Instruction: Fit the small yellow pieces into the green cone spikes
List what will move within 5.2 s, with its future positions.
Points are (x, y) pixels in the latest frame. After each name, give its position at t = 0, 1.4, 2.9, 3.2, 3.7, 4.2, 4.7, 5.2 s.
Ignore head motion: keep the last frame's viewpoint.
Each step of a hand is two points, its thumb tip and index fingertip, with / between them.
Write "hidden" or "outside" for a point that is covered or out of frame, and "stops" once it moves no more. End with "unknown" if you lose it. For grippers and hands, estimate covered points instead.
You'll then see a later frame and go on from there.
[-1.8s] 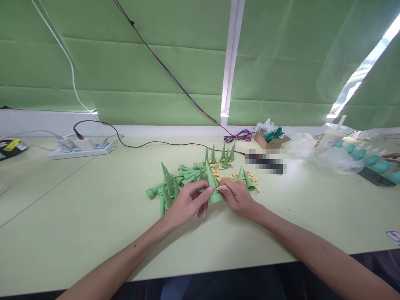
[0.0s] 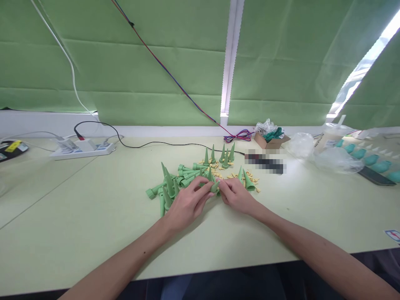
green cone spike: (214, 185) (219, 193) (216, 189) (216, 189) (216, 186) stops
left hand: (209, 194)/(214, 192) (216, 186)/(212, 204) (212, 196)/(214, 194) (210, 194)/(215, 190) (212, 181)/(211, 199) (215, 185)/(213, 201) (217, 189)/(211, 201) (216, 192)/(209, 201)

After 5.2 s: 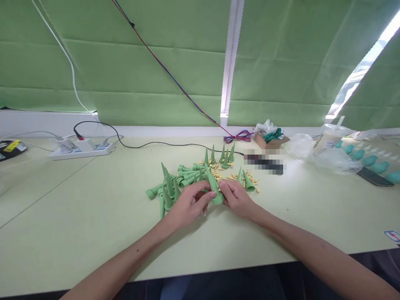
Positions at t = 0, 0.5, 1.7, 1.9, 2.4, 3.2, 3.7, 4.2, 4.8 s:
yellow T-shaped valve piece: (219, 189) hidden (218, 192) (218, 193) (219, 194) hidden hidden (217, 198) (213, 200)
left hand: (216, 192)/(209, 202) (211, 194)/(210, 196) (218, 192)/(209, 204) (219, 192)/(211, 204) (219, 197)/(211, 205) (216, 188)/(213, 197) (213, 184)/(212, 192) (212, 183)/(209, 202) (212, 183)/(210, 207)
right hand: (219, 182)/(226, 198) (216, 180)/(227, 198) (216, 182)/(228, 195) (216, 184)/(230, 195) (217, 185)/(229, 197) (219, 179)/(229, 193) (215, 184)/(226, 197) (209, 199)/(227, 204) (208, 200)/(218, 210)

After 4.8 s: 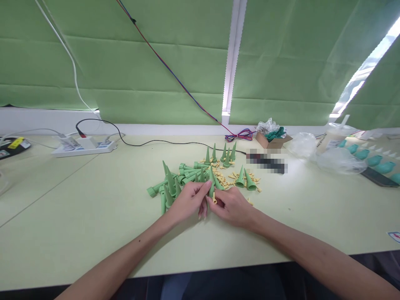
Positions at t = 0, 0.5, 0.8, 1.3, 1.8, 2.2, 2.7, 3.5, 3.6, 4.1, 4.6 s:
green cone spike: (211, 187) (211, 187) (211, 187) (211, 187) (210, 186) (207, 188) (211, 211) (214, 211) (214, 211) (215, 214) (214, 209)
yellow T-shaped valve piece: (214, 198) (213, 199) (213, 199) (214, 199) (214, 194) (214, 197) (217, 212) (221, 211) (221, 211) (222, 216) (222, 209)
left hand: (214, 181)/(211, 205) (214, 183)/(212, 207) (215, 182)/(212, 205) (214, 182)/(213, 204) (212, 181)/(205, 192) (212, 184)/(207, 179) (216, 200)/(215, 201) (217, 197)/(216, 204) (218, 199)/(215, 206) (229, 232)/(217, 216) (225, 218)/(218, 212)
right hand: (210, 198)/(219, 208) (211, 198)/(217, 208) (210, 199)/(217, 208) (208, 199)/(221, 210) (209, 201)/(226, 206) (213, 201)/(232, 210) (224, 187)/(231, 204) (218, 190)/(224, 205) (219, 190)/(224, 205) (220, 188)/(225, 201) (223, 181)/(228, 194)

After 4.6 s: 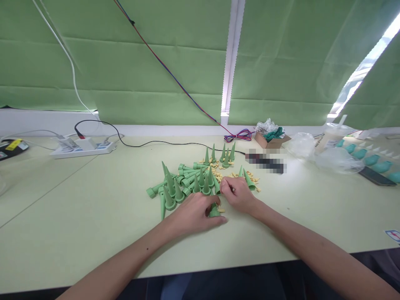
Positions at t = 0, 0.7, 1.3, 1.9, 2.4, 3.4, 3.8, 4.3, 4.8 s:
small yellow screw pin: hidden hidden hidden hidden (216, 175) (209, 183) stops
left hand: (224, 219)/(217, 212) (220, 197)/(215, 205) (218, 196)/(214, 202) (215, 194)/(215, 199) (211, 188)/(213, 191) (211, 186)/(205, 197) (212, 187)/(208, 197) (211, 185)/(206, 198) (209, 181)/(207, 193)
right hand: (222, 182)/(227, 195) (227, 174)/(223, 174) (228, 178)/(222, 181) (228, 174)/(221, 176) (221, 178)/(214, 175) (214, 189)/(208, 184) stops

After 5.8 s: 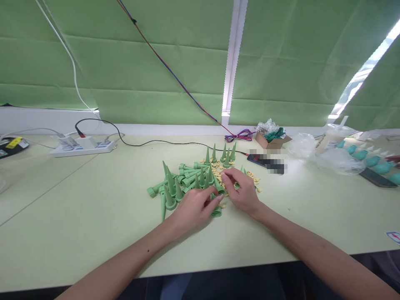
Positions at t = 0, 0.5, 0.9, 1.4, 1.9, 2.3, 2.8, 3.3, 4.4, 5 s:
green cone spike: (215, 207) (215, 206) (216, 206) (217, 191) (204, 174) stops
yellow T-shaped valve piece: (223, 206) (222, 207) (222, 207) (224, 195) (213, 177) (213, 177) (215, 180) stops
left hand: (220, 197)/(213, 206) (222, 206)/(219, 210) (222, 212)/(220, 212) (221, 204)/(224, 191) (209, 185)/(211, 172) (210, 185)/(212, 173) (212, 187)/(214, 175) stops
right hand: (225, 176)/(221, 180) (224, 177)/(221, 181) (223, 177)/(220, 181) (229, 174)/(226, 172) (228, 175)/(224, 174) (226, 177)/(220, 177) (222, 180)/(218, 181) (221, 180)/(217, 182) (220, 180)/(216, 177) (218, 183)/(215, 183)

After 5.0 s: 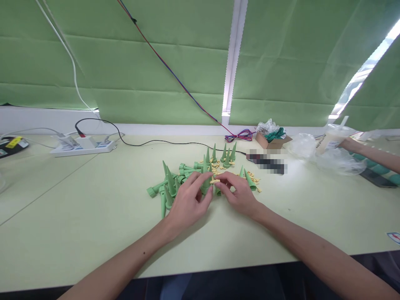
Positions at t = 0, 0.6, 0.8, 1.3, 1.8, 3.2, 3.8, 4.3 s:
right hand: (218, 183)/(215, 183) (218, 181)/(222, 191) (219, 181)/(228, 193) (219, 182)/(216, 180) (220, 181)/(222, 189) (217, 183)/(214, 182) (216, 184)/(216, 187) (216, 184)/(219, 190)

